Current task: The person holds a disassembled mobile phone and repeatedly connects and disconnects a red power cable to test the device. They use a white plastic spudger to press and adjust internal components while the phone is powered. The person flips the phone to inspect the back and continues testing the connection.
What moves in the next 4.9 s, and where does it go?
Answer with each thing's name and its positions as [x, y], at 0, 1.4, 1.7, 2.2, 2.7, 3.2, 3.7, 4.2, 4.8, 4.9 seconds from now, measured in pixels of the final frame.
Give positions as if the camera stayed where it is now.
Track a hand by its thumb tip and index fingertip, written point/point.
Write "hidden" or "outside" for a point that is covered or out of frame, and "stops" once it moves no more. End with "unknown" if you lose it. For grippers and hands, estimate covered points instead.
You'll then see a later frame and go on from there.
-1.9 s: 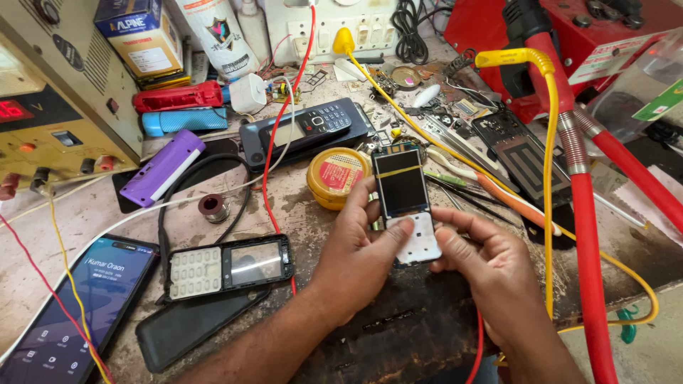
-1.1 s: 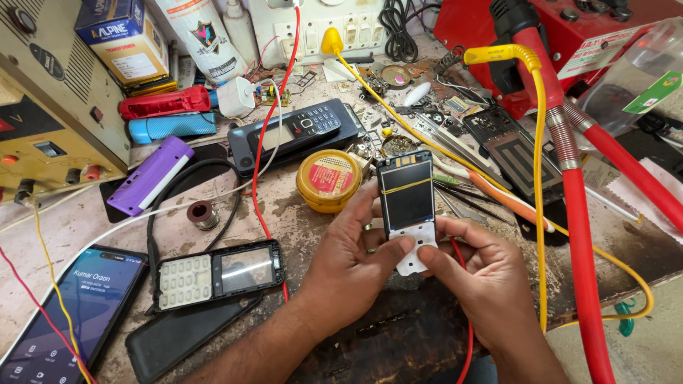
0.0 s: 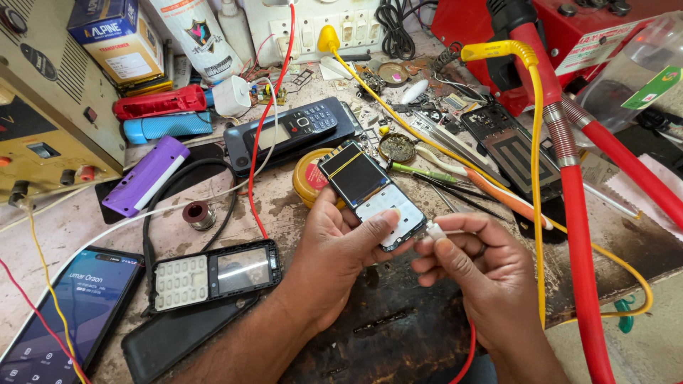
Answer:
disassembled keypad phone: [372, 196] [359, 190] [365, 192] [366, 187] [399, 199] [402, 199] [408, 205] [410, 207] stops
red charging cable with white plug: [471, 325] [466, 359] [466, 361] [464, 356] [443, 328] [442, 329] [439, 334] [437, 336] stops
left hand: [391, 213]/[376, 185] [398, 218]/[374, 185] [402, 225]/[382, 198] [398, 228]/[368, 176] [414, 252]/[399, 178] [417, 241]/[416, 206] [417, 251]/[415, 203] [418, 254]/[417, 212] stops
right hand: [445, 244]/[439, 225] [418, 258]/[423, 244] [417, 257]/[422, 245] [408, 265]/[423, 259] [424, 241]/[410, 233] [430, 248]/[415, 229] [428, 244]/[417, 221] stops

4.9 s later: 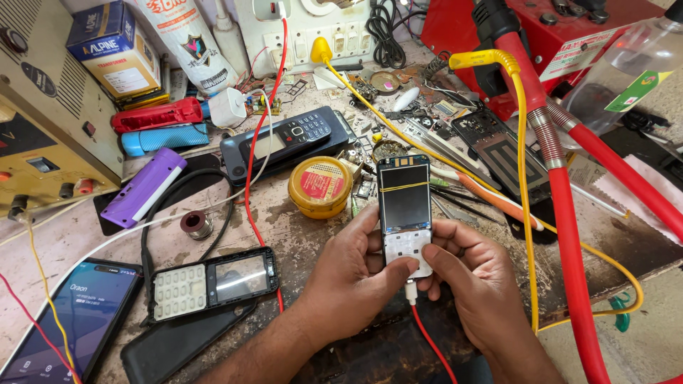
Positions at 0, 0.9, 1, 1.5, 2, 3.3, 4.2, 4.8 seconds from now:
left hand: [414, 263]/[412, 219] [412, 257]/[405, 206] [412, 260]/[404, 209] [412, 263]/[409, 214] stops

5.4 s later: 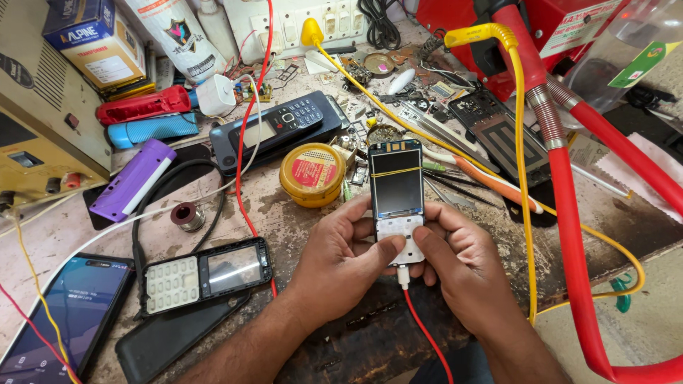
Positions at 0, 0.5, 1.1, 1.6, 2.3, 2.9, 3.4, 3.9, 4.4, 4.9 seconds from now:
disassembled keypad phone: [398, 203] [394, 200] [395, 200] [392, 203] [396, 204] [398, 197] [340, 180] [345, 187] [346, 180] [351, 167]
red charging cable with white plug: [426, 331] [424, 344] [428, 348] [426, 350] [423, 341] [427, 338] [455, 325] [452, 343] [451, 370] [456, 352]
left hand: [400, 239]/[401, 204] [398, 234]/[399, 199] [398, 237]/[394, 195] [398, 239]/[391, 199] [401, 239]/[399, 200] [402, 234]/[401, 197] [356, 192]/[347, 173] [364, 201]/[367, 199] [370, 204]/[363, 181] [368, 202]/[365, 155]
right hand: [417, 231]/[402, 214] [417, 229]/[409, 200] [420, 229]/[411, 197] [416, 239]/[404, 205] [415, 232]/[405, 208] [418, 227]/[409, 204] [401, 253]/[406, 232] [396, 253]/[396, 244] [396, 239]/[405, 224] [400, 230]/[406, 222]

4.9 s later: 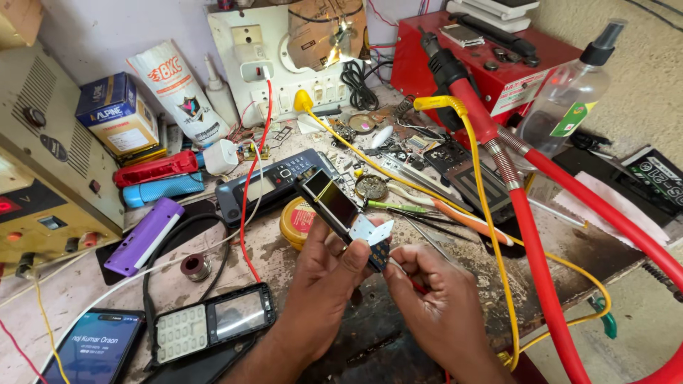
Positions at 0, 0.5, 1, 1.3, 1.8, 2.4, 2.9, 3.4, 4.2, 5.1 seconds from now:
disassembled keypad phone: [344, 217] [313, 206] [332, 215] [337, 216] [328, 221] [332, 225] [338, 226] [316, 211] [312, 222] [333, 224]
red charging cable with white plug: [447, 375] [445, 370] [440, 373] [439, 375] [411, 291] [415, 286] [393, 273] [404, 324] [376, 341] [394, 339]
green screwdriver: hidden [357, 287] [357, 287] [357, 287] [357, 287] [357, 287] [357, 287] [357, 287] [373, 239] [380, 248]
left hand: [360, 245]/[355, 206] [323, 219]/[330, 199] [320, 220]/[347, 213] [328, 223]/[354, 212] [333, 224]/[347, 204] [340, 229]/[361, 222] [355, 240]/[370, 225] [325, 221]/[333, 208] [317, 233]/[320, 206] [343, 238]/[338, 206]
right hand: [389, 268]/[393, 261] [393, 262]/[387, 256] [387, 271]/[384, 247] [388, 273]/[385, 250] [381, 279]/[382, 256] [385, 278]/[387, 256] [388, 283]/[390, 264] [396, 259]/[383, 254] [389, 260]/[389, 247] [367, 217]/[367, 211]

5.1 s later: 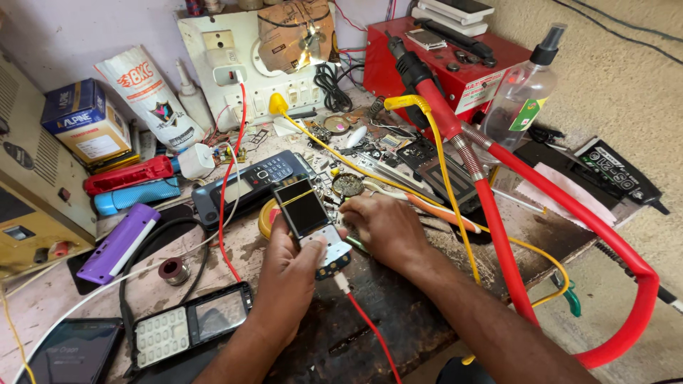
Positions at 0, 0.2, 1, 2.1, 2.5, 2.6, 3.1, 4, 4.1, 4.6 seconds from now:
disassembled keypad phone: [312, 224] [317, 231] [322, 233] [346, 240] [339, 239] [340, 239] [344, 238] [351, 245] [349, 246] [343, 257]
red charging cable with white plug: [375, 330] [378, 329] [382, 339] [386, 345] [406, 345] [408, 344] [406, 345] [401, 350] stops
left hand: [321, 236]/[316, 207] [329, 243]/[321, 219] [331, 246]/[325, 226] [351, 255]/[341, 223] [346, 249]/[333, 223] [353, 255]/[334, 219] [358, 265]/[339, 219] [362, 273]/[353, 225] [358, 261]/[355, 227] [290, 210]/[318, 221]
right hand: [345, 216]/[345, 210] [356, 226]/[356, 218] [386, 262]/[392, 257] [367, 274]/[368, 261] [373, 296]/[390, 280] [373, 296]/[397, 285] [388, 278]/[391, 274] [375, 278]/[367, 256] [374, 279]/[364, 258] [371, 287]/[361, 268]

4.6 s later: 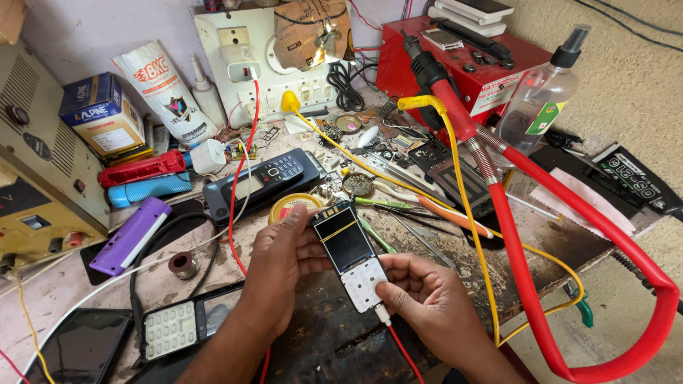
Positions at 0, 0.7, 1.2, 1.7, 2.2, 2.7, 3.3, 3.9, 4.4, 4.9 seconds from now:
disassembled keypad phone: [352, 256] [351, 260] [367, 232] [369, 232] [367, 231] [349, 241] stops
silver metal tweezers: [424, 241] [424, 241] [424, 241] [424, 241] [424, 241] [424, 241] [411, 229] [430, 213] [425, 231] [415, 226]
left hand: [301, 207]/[328, 219] [315, 213]/[331, 219] [371, 258]/[372, 236] [359, 247]/[371, 230] [368, 279]/[366, 221] [358, 251]/[353, 225] [349, 244]/[352, 227] [350, 246]/[351, 231] stops
right hand: [379, 287]/[370, 268] [376, 290]/[365, 267] [388, 266]/[385, 246] [406, 255]/[391, 239] [405, 276]/[393, 237] [433, 244]/[432, 231] [422, 241]/[430, 239] [434, 224]/[432, 210] [399, 261]/[400, 249] [392, 256]/[394, 247]

